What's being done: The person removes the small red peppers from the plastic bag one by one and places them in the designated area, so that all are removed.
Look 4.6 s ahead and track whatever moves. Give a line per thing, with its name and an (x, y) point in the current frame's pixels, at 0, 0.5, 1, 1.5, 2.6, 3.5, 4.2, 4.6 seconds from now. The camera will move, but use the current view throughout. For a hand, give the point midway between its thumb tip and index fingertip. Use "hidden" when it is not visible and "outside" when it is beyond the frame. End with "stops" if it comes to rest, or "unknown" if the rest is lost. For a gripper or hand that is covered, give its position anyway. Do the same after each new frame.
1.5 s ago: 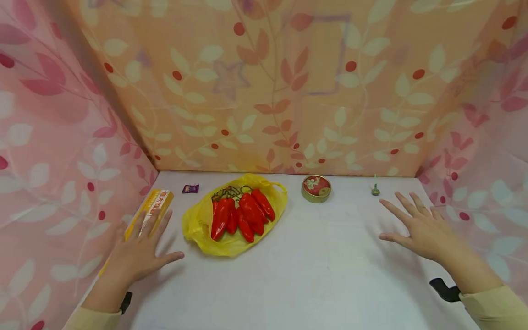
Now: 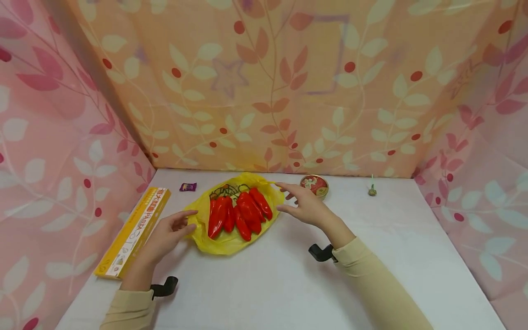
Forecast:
red pepper: (248, 211) (248, 211) (246, 206) (248, 207) (313, 218) (373, 233) (393, 243) (397, 246)
right hand: (274, 197) (250, 199) (241, 201) (240, 200) (304, 206) (368, 218) (389, 229) (393, 230)

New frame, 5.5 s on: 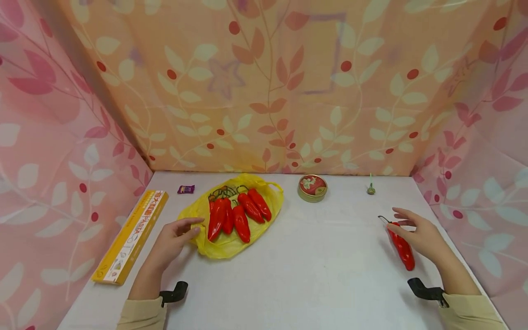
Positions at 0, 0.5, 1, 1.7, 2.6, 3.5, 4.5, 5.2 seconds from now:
red pepper: (260, 204) (260, 204) (260, 204) (260, 204) (259, 202) (258, 204) (276, 214) (318, 221)
right hand: (390, 218) (359, 207) (325, 202) (287, 198) (256, 198) (253, 200) (268, 208) (311, 213)

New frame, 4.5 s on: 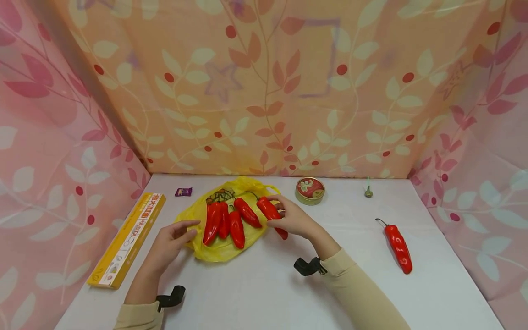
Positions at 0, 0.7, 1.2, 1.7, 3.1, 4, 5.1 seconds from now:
red pepper: (272, 216) (315, 224) (333, 224) (357, 234) (385, 243) (382, 246) (385, 250)
right hand: (264, 211) (308, 215) (329, 214) (351, 226) (387, 239) (377, 231) (298, 206)

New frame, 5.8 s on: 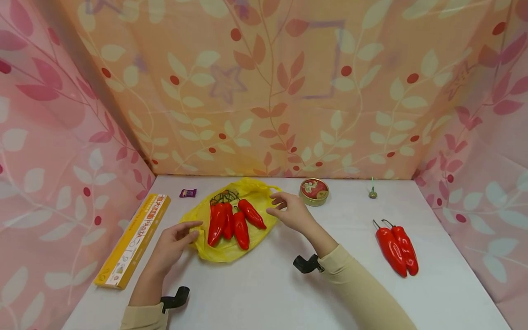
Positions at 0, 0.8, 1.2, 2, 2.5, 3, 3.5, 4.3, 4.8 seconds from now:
red pepper: (252, 214) (251, 212) (249, 210) (258, 216) (272, 220) (296, 225) (325, 231) (371, 245) (380, 251)
right hand: (266, 205) (244, 205) (246, 209) (250, 210) (265, 212) (290, 211) (320, 218) (368, 232) (378, 238)

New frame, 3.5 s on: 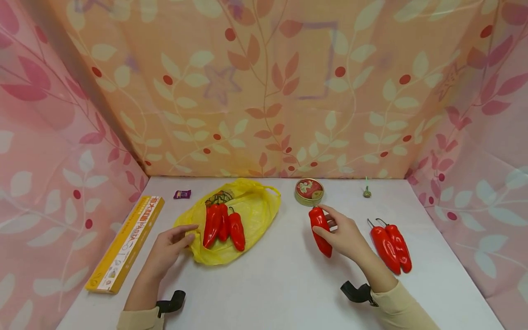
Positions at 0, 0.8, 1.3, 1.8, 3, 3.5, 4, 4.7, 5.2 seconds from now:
red pepper: (321, 231) (366, 244) (375, 249) (370, 249) hidden (373, 250) stops
right hand: (315, 218) (363, 231) (373, 237) (371, 241) (338, 218) (301, 212) (257, 210) (226, 213) (225, 226)

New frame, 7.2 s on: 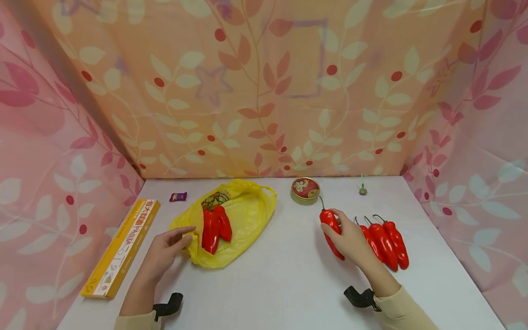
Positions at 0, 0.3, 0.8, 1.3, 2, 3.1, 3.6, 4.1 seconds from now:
red pepper: (332, 234) (347, 242) (353, 247) (351, 245) (356, 253) stops
right hand: (327, 219) (343, 229) (352, 233) (352, 236) (323, 215) (234, 205) (210, 215) (203, 219)

